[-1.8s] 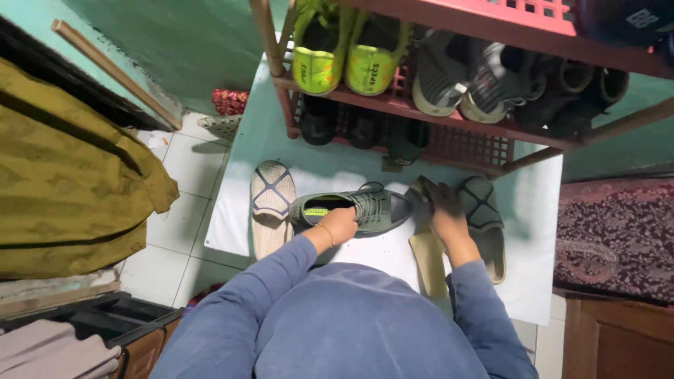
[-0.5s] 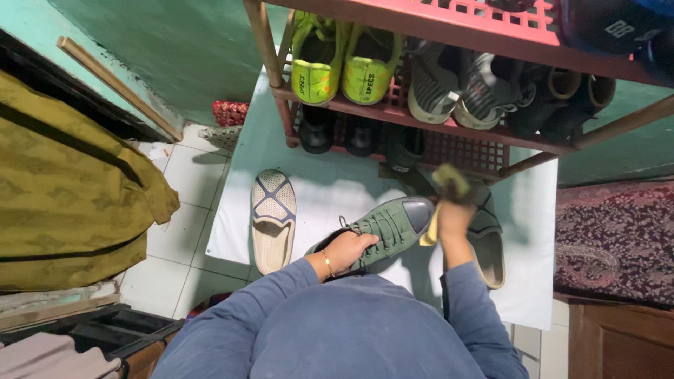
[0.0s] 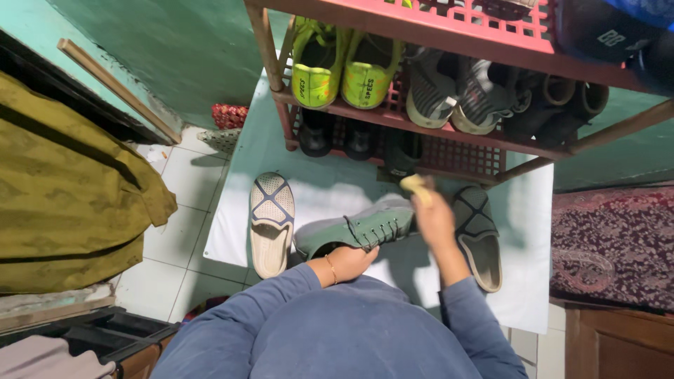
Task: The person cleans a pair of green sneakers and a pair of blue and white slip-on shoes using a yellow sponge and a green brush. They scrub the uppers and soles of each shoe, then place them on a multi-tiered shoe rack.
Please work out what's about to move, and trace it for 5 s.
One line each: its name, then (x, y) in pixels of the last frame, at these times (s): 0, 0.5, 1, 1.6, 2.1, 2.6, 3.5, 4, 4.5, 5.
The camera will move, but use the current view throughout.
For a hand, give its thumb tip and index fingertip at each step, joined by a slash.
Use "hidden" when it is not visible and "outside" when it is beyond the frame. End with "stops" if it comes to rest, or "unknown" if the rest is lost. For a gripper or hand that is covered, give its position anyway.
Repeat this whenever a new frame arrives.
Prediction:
green lace-up sneaker: (355, 230) (340, 233) (346, 218) (354, 219) (366, 217) (363, 214) (340, 229) (344, 238) (327, 229) (331, 230)
yellow sponge cloth: (417, 188) (374, 215) (390, 221) (390, 221) (400, 204) (376, 250) (388, 196) (363, 207) (359, 212) (343, 200)
left hand: (376, 252)/(376, 251) (375, 253)/(374, 250) (359, 222)/(371, 219) (337, 196)/(358, 194) (347, 192)/(368, 190) (342, 190)/(370, 193) (369, 245)/(368, 244) (369, 261)/(371, 254) (379, 241)/(370, 224) (308, 221)/(302, 211)
right hand: (421, 194)/(421, 184) (369, 238)/(358, 221) (406, 209)/(400, 198) (401, 218)/(396, 200) (402, 226)/(411, 201) (367, 278)/(379, 246) (407, 203)/(415, 176) (379, 203)/(374, 205) (364, 205)/(379, 184) (356, 212)/(363, 184)

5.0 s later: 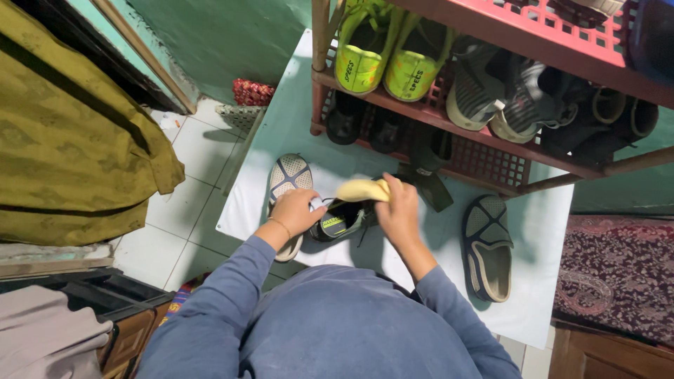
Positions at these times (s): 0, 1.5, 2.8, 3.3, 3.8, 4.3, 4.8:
green lace-up sneaker: (345, 219) (394, 206) (372, 225) (366, 212) (373, 225) (353, 208) (376, 207)
yellow sponge cloth: (363, 191) (374, 255) hidden (370, 228) (401, 211) (379, 232) (387, 244)
left hand: (324, 207)/(318, 197) (373, 210)/(397, 232) (362, 226)/(367, 217) (350, 212)/(366, 216) (364, 248)/(352, 205) (346, 220)/(358, 231) (356, 227)/(364, 215)
right hand: (374, 204)/(385, 178) (384, 275)/(362, 260) (370, 247)/(364, 232) (368, 244)/(362, 241) (410, 221)/(401, 210) (393, 248)/(381, 231) (392, 248)/(389, 239)

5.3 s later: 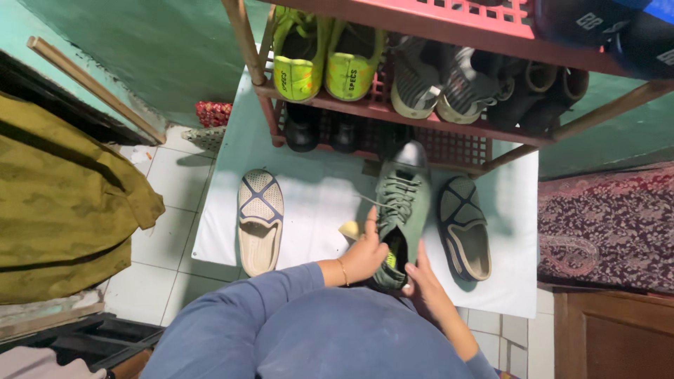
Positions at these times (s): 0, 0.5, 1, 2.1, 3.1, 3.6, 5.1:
green lace-up sneaker: (400, 214) (462, 189) (440, 163) (414, 150) (415, 147) (413, 148) (410, 142)
green lace-up sneaker: (394, 137) (396, 143) (398, 141) (382, 139) (379, 143) stops
blue and white slip-on shoe: (464, 227) (464, 227) (464, 227) (464, 227) (464, 227) (464, 227) (411, 201)
left hand: (385, 244)/(371, 206) (397, 170)/(411, 153) (391, 153)/(391, 150) (384, 159)/(388, 151) (388, 186)/(402, 172) (374, 167)/(388, 157) (393, 233)/(387, 230)
right hand: (407, 268)/(414, 239) (471, 215)/(474, 194) (447, 169)/(448, 157) (426, 144)/(427, 137) (407, 175)/(419, 160) (405, 167)/(420, 149) (412, 230)/(406, 213)

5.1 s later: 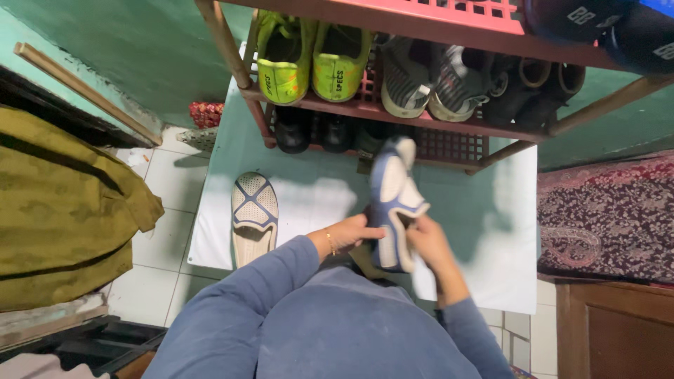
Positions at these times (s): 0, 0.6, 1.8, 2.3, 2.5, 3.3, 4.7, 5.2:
green shoe brush: (398, 183) (398, 183) (350, 211) (392, 195) (392, 196) (390, 181) (340, 262) (366, 214)
blue and white slip-on shoe: (395, 205) (331, 199) (334, 230) (338, 222) (329, 206) (334, 205) (342, 216) (346, 223)
left hand: (387, 233)/(382, 230) (334, 231)/(323, 180) (342, 242)/(346, 212) (338, 239)/(337, 206) (336, 231)/(337, 218) (354, 198)/(361, 190) (336, 197)/(350, 203) (343, 200)/(354, 210)
right hand: (407, 229)/(400, 212) (392, 199)/(411, 181) (360, 242)/(350, 218) (391, 211)/(397, 185) (388, 204)/(401, 181) (381, 197)/(383, 171) (359, 281)/(335, 261) (374, 233)/(370, 205)

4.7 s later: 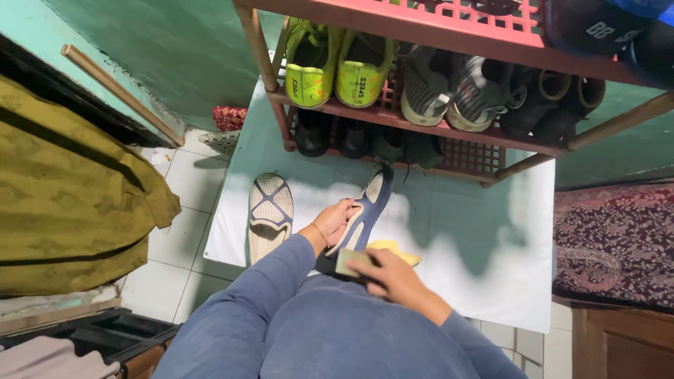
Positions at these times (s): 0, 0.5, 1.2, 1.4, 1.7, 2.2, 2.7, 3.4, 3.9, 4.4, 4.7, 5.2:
yellow sponge cloth: (394, 252) (394, 252) (394, 252) (394, 252) (394, 252) (394, 252) (404, 234) (391, 199) (414, 197) (377, 187) (358, 204) (323, 213)
green shoe brush: (356, 264) (381, 223) (395, 214) (404, 238) (354, 197) (426, 223) (443, 227) stops
blue and white slip-on shoe: (360, 219) (365, 224) (373, 217) (376, 200) (376, 223) (362, 218) (362, 218) (348, 207) (369, 214) (358, 229) (344, 223) (360, 204)
left hand: (351, 201)/(365, 208) (358, 205)/(369, 215) (361, 203)/(374, 207) (375, 223)/(376, 218) (368, 252)/(368, 253) (375, 225)/(364, 225) (373, 208)/(375, 211) (385, 231)/(389, 221) (382, 235)/(385, 213) (383, 239)/(384, 231) (378, 230)/(381, 217) (346, 182)/(372, 189)
right hand: (372, 285)/(350, 264) (389, 238)/(387, 210) (400, 230)/(417, 199) (414, 242)/(419, 216) (383, 214)/(387, 189) (432, 232)/(440, 211) (427, 235)/(424, 230) (391, 233)/(378, 214) (428, 211)/(431, 201) (399, 198)/(402, 202) (402, 211)/(400, 203) (371, 246)/(354, 229)

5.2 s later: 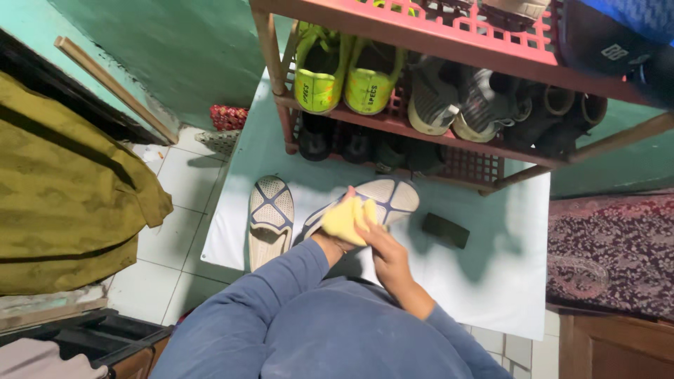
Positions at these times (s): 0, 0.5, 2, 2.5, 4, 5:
yellow sponge cloth: (349, 220) (386, 247) (460, 213) (394, 246) (410, 228) (398, 261)
blue and white slip-on shoe: (364, 208) (370, 209) (375, 219) (375, 205) (372, 227) (368, 217)
left hand: (350, 186)/(377, 194) (350, 192)/(372, 190) (379, 207)/(388, 204) (359, 194)/(372, 190) (358, 210)/(381, 220) (333, 190)/(369, 193)
right hand: (374, 250)/(358, 232) (414, 242)/(399, 235) (482, 222)/(472, 206) (403, 243)/(399, 241) (395, 235)/(403, 234) (401, 274)/(402, 261)

